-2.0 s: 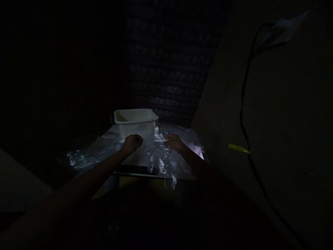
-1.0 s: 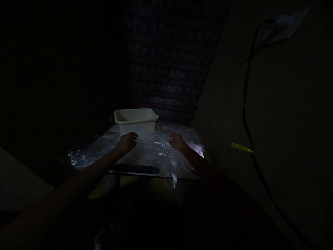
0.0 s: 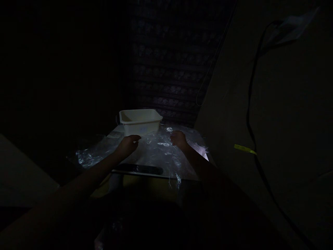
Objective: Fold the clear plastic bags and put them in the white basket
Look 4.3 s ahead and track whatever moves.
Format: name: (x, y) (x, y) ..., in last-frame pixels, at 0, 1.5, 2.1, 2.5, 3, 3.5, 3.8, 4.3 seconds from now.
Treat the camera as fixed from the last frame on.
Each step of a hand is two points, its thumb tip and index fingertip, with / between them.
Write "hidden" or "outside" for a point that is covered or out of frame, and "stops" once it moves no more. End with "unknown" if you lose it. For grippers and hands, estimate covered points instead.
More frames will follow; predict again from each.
clear plastic bag: (156, 147) (149, 150) (149, 152) (149, 152) (147, 152) stops
left hand: (137, 142)/(141, 139) (150, 171)/(141, 172) (145, 175)/(145, 174) (144, 176)/(144, 176) (147, 174)/(146, 172) (142, 173)/(144, 174) (141, 173)/(144, 173) (143, 176)/(141, 173)
right hand: (171, 137)/(170, 134) (158, 142)/(157, 138) (160, 145)/(158, 141) (160, 146)/(158, 141) (149, 145)/(150, 144) (151, 146)/(151, 146) stops

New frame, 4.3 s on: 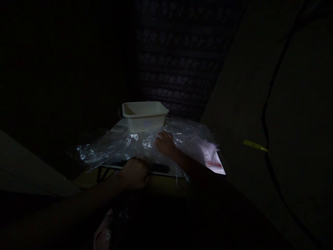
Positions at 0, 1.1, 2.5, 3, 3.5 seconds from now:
left hand: (149, 173)/(146, 170) (147, 182)/(156, 162) (140, 189)/(154, 169) (136, 191)/(153, 175) (140, 164)/(143, 165)
right hand: (156, 144)/(157, 142) (151, 148)/(154, 132) unknown

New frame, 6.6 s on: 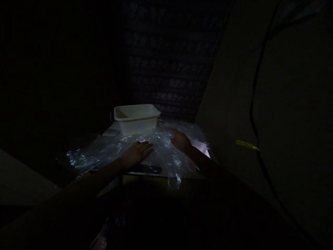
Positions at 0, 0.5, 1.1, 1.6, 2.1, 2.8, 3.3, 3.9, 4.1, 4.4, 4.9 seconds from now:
crumpled clear plastic bag: (175, 161) (175, 161) (175, 161) (175, 161) (175, 161) (174, 159) (177, 137) (180, 136) (180, 136) (180, 136) hidden
left hand: (145, 155)/(154, 150) (150, 160)/(157, 155) (147, 150)/(152, 147) (144, 153)/(148, 152) (145, 152)/(147, 154) (146, 147)/(145, 153) (144, 146)/(143, 152) (148, 152)/(147, 153) (146, 152)/(145, 151) (144, 151)/(143, 151) (144, 149)/(142, 150)
right hand: (173, 140)/(171, 132) (177, 145)/(171, 141) (170, 156)/(167, 146) (168, 150)/(167, 151) (166, 148)/(166, 149) (181, 163)/(181, 163) (193, 124)/(192, 128) (173, 151)/(175, 155) (171, 154)/(172, 150) (171, 152)/(173, 146) (168, 150)/(166, 150)

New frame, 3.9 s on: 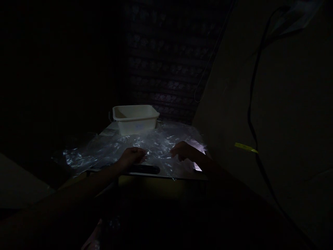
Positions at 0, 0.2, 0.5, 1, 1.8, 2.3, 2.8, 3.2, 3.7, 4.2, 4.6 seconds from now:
left hand: (146, 153)/(145, 153) (144, 152)/(143, 152) (142, 151)/(141, 151) (142, 149)/(140, 150) (147, 153)/(145, 154) (145, 154)/(142, 153) (141, 153)/(138, 151) (141, 157)/(137, 152) stops
right hand: (171, 152)/(173, 155) (169, 154)/(170, 151) (169, 152)/(171, 147) (166, 150)/(164, 150) (164, 150)/(164, 154) (165, 153)/(167, 158) (164, 151)/(166, 159) (166, 155)/(167, 160) (167, 153)/(168, 156) (168, 153)/(168, 156) (166, 155)/(168, 159)

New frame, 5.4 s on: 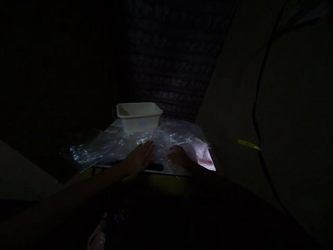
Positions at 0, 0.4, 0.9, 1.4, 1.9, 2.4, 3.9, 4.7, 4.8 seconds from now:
clear plastic bag: (157, 150) (157, 150) (153, 150) (152, 151) (155, 148) (155, 148) (151, 140) stops
left hand: (151, 159)/(154, 147) (154, 158)/(153, 145) (154, 161)/(149, 148) (153, 160)/(148, 147) (153, 167)/(153, 168) (153, 168)/(154, 171) (145, 139)/(148, 137) (142, 138)/(143, 138) (142, 138)/(143, 137)
right hand: (167, 156)/(168, 151) (166, 148)/(163, 145) (155, 157)/(156, 145) (155, 155)/(156, 145) (163, 140)/(160, 135) (163, 139)/(160, 135) (161, 137)/(160, 137) (165, 138)/(162, 135) (165, 137)/(162, 134)

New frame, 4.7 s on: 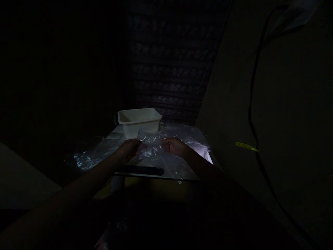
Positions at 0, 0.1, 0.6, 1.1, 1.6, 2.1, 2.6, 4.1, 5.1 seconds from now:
clear plastic bag: (151, 143) (151, 142) (151, 143) (153, 146) (151, 145) (150, 146) (147, 150) (149, 155) (153, 154)
left hand: (142, 144)/(143, 143) (142, 143)/(143, 142) (142, 143)/(143, 141) (142, 146)/(142, 145) (143, 142)/(144, 140) (145, 151)/(143, 145) (143, 153)/(137, 147) (153, 168)/(147, 156) (150, 153)/(148, 152)
right hand: (164, 142)/(161, 139) (164, 142)/(162, 139) (165, 142)/(162, 139) (167, 136)/(161, 139) (162, 144)/(162, 139) (164, 141)/(165, 138) (157, 148)/(159, 144) (153, 163)/(152, 153) (162, 159)/(162, 158)

